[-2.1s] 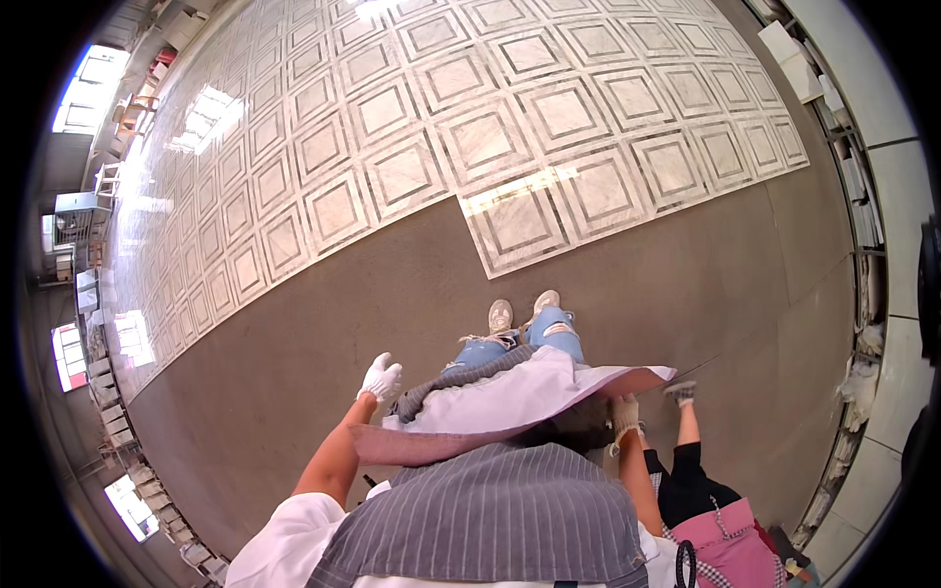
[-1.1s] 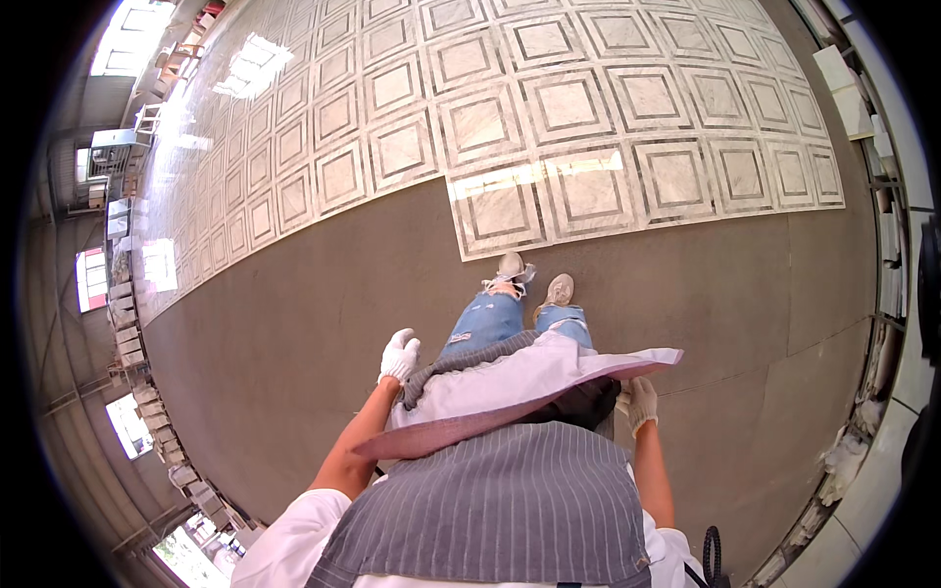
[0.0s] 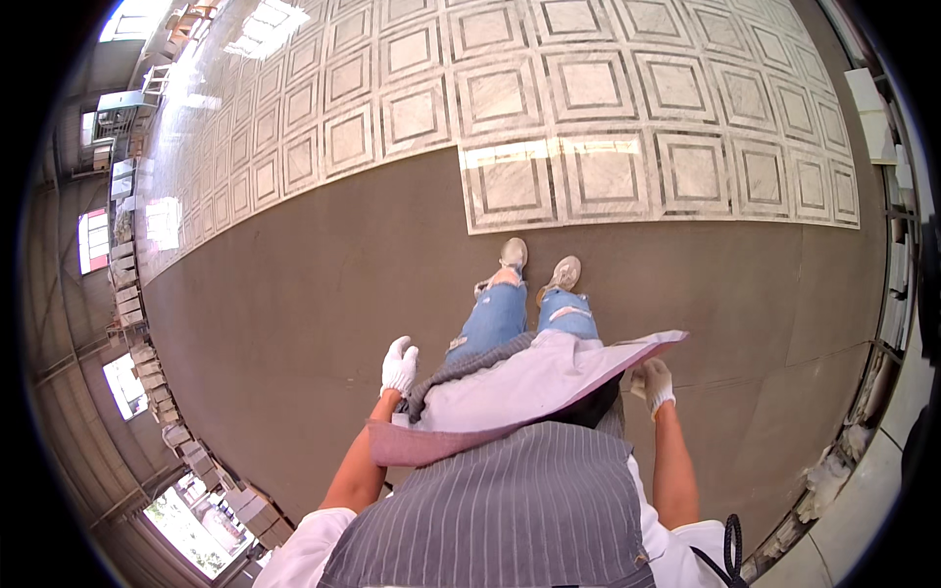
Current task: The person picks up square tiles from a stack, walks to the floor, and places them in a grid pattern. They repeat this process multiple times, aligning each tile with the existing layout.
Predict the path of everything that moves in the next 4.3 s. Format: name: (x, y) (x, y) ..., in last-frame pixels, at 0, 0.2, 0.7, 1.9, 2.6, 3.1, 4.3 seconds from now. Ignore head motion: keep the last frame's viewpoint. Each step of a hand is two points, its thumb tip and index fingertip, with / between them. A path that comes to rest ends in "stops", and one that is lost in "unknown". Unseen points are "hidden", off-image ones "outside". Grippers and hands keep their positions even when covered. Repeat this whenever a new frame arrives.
left hand: (413, 349)/(406, 339) (416, 360)/(408, 351) (413, 365)/(405, 355) (384, 382)/(384, 378) (386, 386)/(384, 381) (418, 398)/(414, 395) (606, 477)/(606, 471)
right hand: (644, 360)/(641, 359) (646, 347)/(643, 343) (637, 346)/(632, 342) (580, 312)/(584, 313) (585, 304)/(582, 292) (615, 279)/(612, 270) (539, 358)/(553, 351)

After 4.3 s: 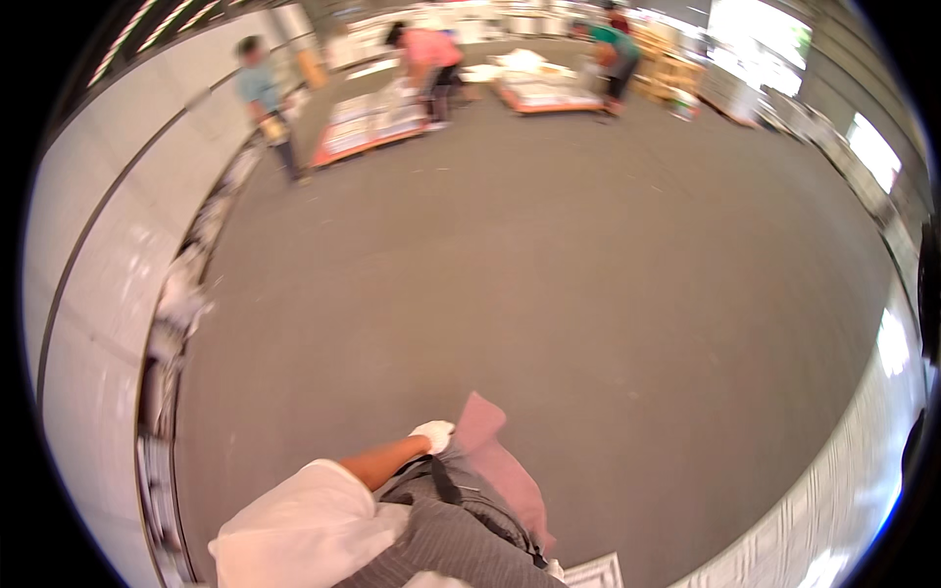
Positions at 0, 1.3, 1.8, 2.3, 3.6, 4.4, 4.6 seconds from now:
left hand: (458, 439)/(458, 436) (421, 344)/(421, 350) (367, 214)/(370, 216) (344, 214)/(345, 214) (308, 173)/(308, 172) (311, 148)/(311, 150) (325, 125)/(325, 129)
right hand: (564, 554)/(552, 560) (497, 220)/(496, 225) (503, 221)/(503, 225) (472, 176)/(472, 181) (365, 142)/(368, 146) (375, 123)/(376, 128) (381, 115)/(380, 120)

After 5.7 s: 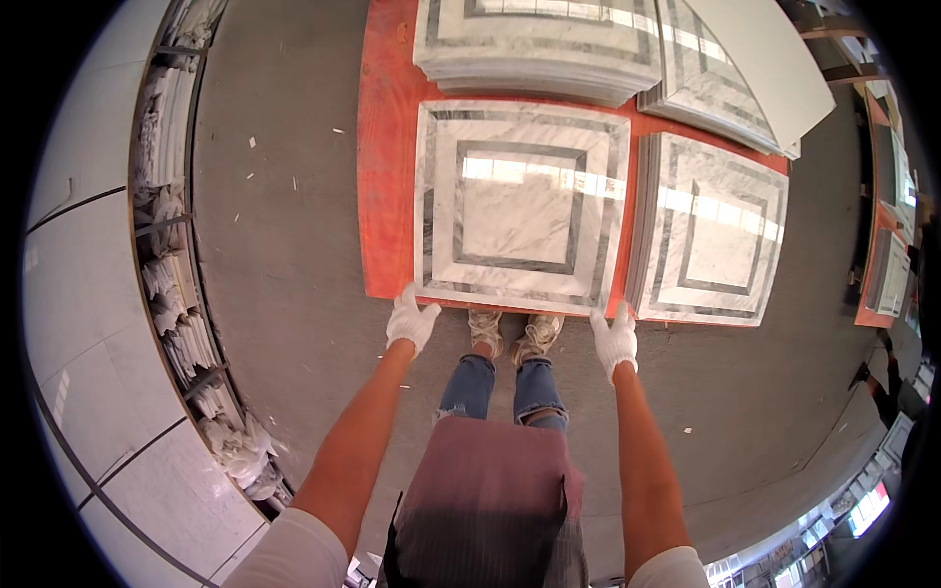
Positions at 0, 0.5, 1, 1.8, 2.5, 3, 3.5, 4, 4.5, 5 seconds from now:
square marble tile with grey border pattern: (518, 206) (516, 209) (516, 210) (518, 198) (515, 249) (563, 219) (559, 203) (565, 211) (560, 213) (558, 227)
white separator sheet: hidden hidden hidden hidden hidden hidden (516, 306) (519, 341) (498, 375) (871, 381)
left hand: (437, 307)/(411, 285) (431, 279)/(421, 283) (415, 270)/(409, 285) (401, 262)/(405, 275) (342, 267)/(358, 297) (399, 205)/(388, 193) (392, 196)/(377, 181) (386, 201)/(380, 191) (387, 210)/(375, 204) (389, 237)/(383, 223)
right hand: (594, 314)/(622, 302) (584, 302)/(609, 299) (598, 310)/(617, 310) (620, 280)/(620, 272) (688, 310)/(667, 316) (773, 229)/(712, 223) (666, 379)/(653, 349) (655, 433)/(633, 424) (596, 460)/(593, 452) (821, 524)/(824, 504)

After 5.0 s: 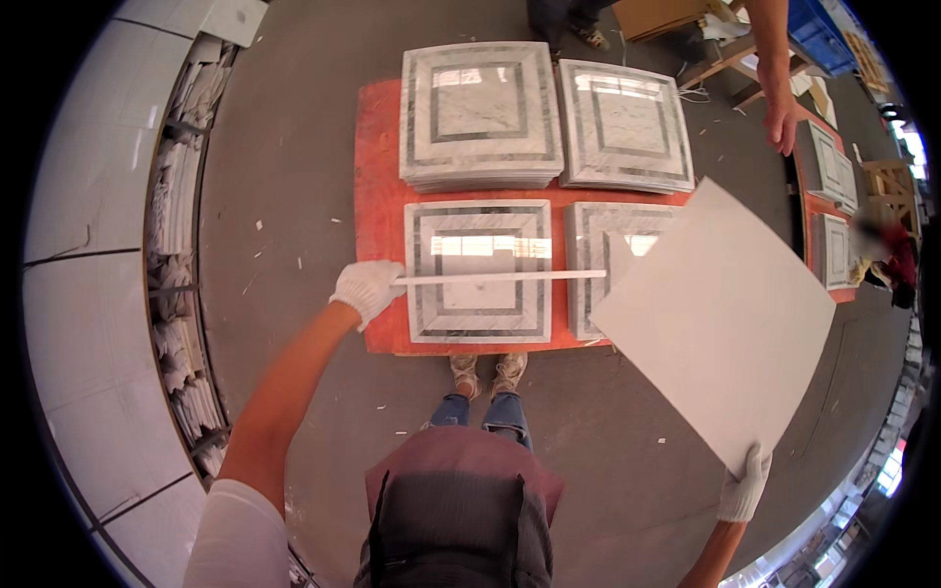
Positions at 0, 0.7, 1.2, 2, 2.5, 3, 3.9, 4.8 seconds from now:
square marble tile with grey border pattern: (497, 276) (496, 294) (489, 299) (479, 319) (472, 382) (569, 555) outside outside
white separator sheet: (720, 316) (760, 153) hidden hidden hidden hidden hidden hidden
left hand: (403, 288)/(398, 281) (402, 304)/(398, 300) (400, 320)/(401, 302) (398, 307)/(411, 315) (385, 344)/(397, 343) (491, 534)/(491, 510) outside outside
right hand: (760, 445)/(761, 433) (825, 295)/(802, 278) (587, 285)/(560, 279) (558, 303)/(550, 309) (555, 407)/(545, 402) (599, 584)/(598, 574) outside outside

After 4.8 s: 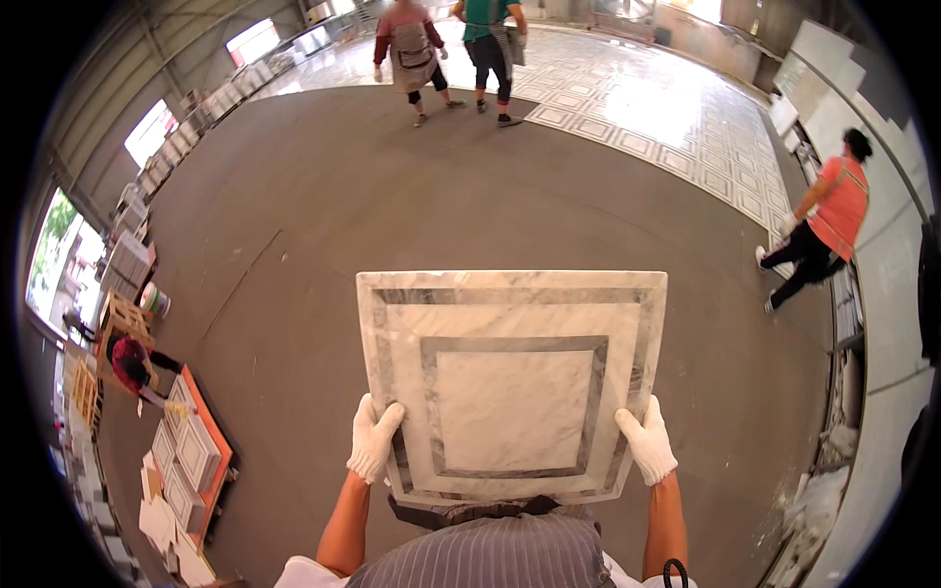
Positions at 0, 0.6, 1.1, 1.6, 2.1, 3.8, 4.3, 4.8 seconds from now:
square marble tile with grey border pattern: (510, 404) (491, 373) (495, 382) (505, 358) (501, 343) (512, 308) (491, 290) (392, 236)
left hand: (401, 406)/(397, 400) (397, 354)/(396, 351) (401, 354)/(399, 353) (407, 357)/(404, 358) (412, 330)/(410, 328) (415, 324)/(412, 328) (399, 316)/(394, 322) (315, 267)/(317, 278)
right hand: (624, 412)/(630, 398) (590, 411)/(605, 402) (591, 423)/(603, 413) (604, 376)/(611, 365) (608, 370)/(616, 365) (601, 307)/(606, 301) (580, 278)/(584, 273) (492, 211)/(498, 204)

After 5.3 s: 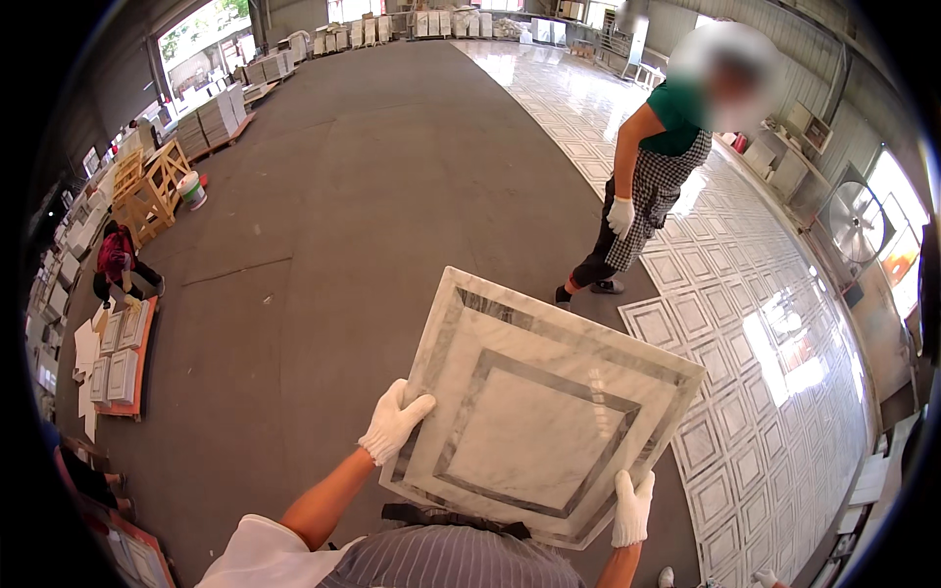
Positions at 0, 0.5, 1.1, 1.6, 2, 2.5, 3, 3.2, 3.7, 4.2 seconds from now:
square marble tile with grey border pattern: (532, 428) (515, 321) (455, 235) (469, 200) (523, 164) (597, 175) (647, 190) (667, 199) (699, 234) (673, 266)
left hand: (431, 400)/(424, 399) (414, 315)/(409, 320) (370, 234)/(368, 242) (400, 188)/(400, 191) (461, 144)/(459, 149) (560, 141)/(557, 144) (634, 157)/(631, 161) (657, 166)/(653, 170) (690, 202)/(684, 205) (656, 240)/(650, 243)
right hand: (625, 474)/(631, 467) (604, 338)/(607, 337) (538, 243)/(540, 244) (551, 226)/(546, 232) (586, 193)/(581, 204) (633, 215)/(635, 228) (656, 227)/(659, 236) (674, 237)/(676, 247) (715, 270)/(711, 278) (697, 290)/(693, 299)

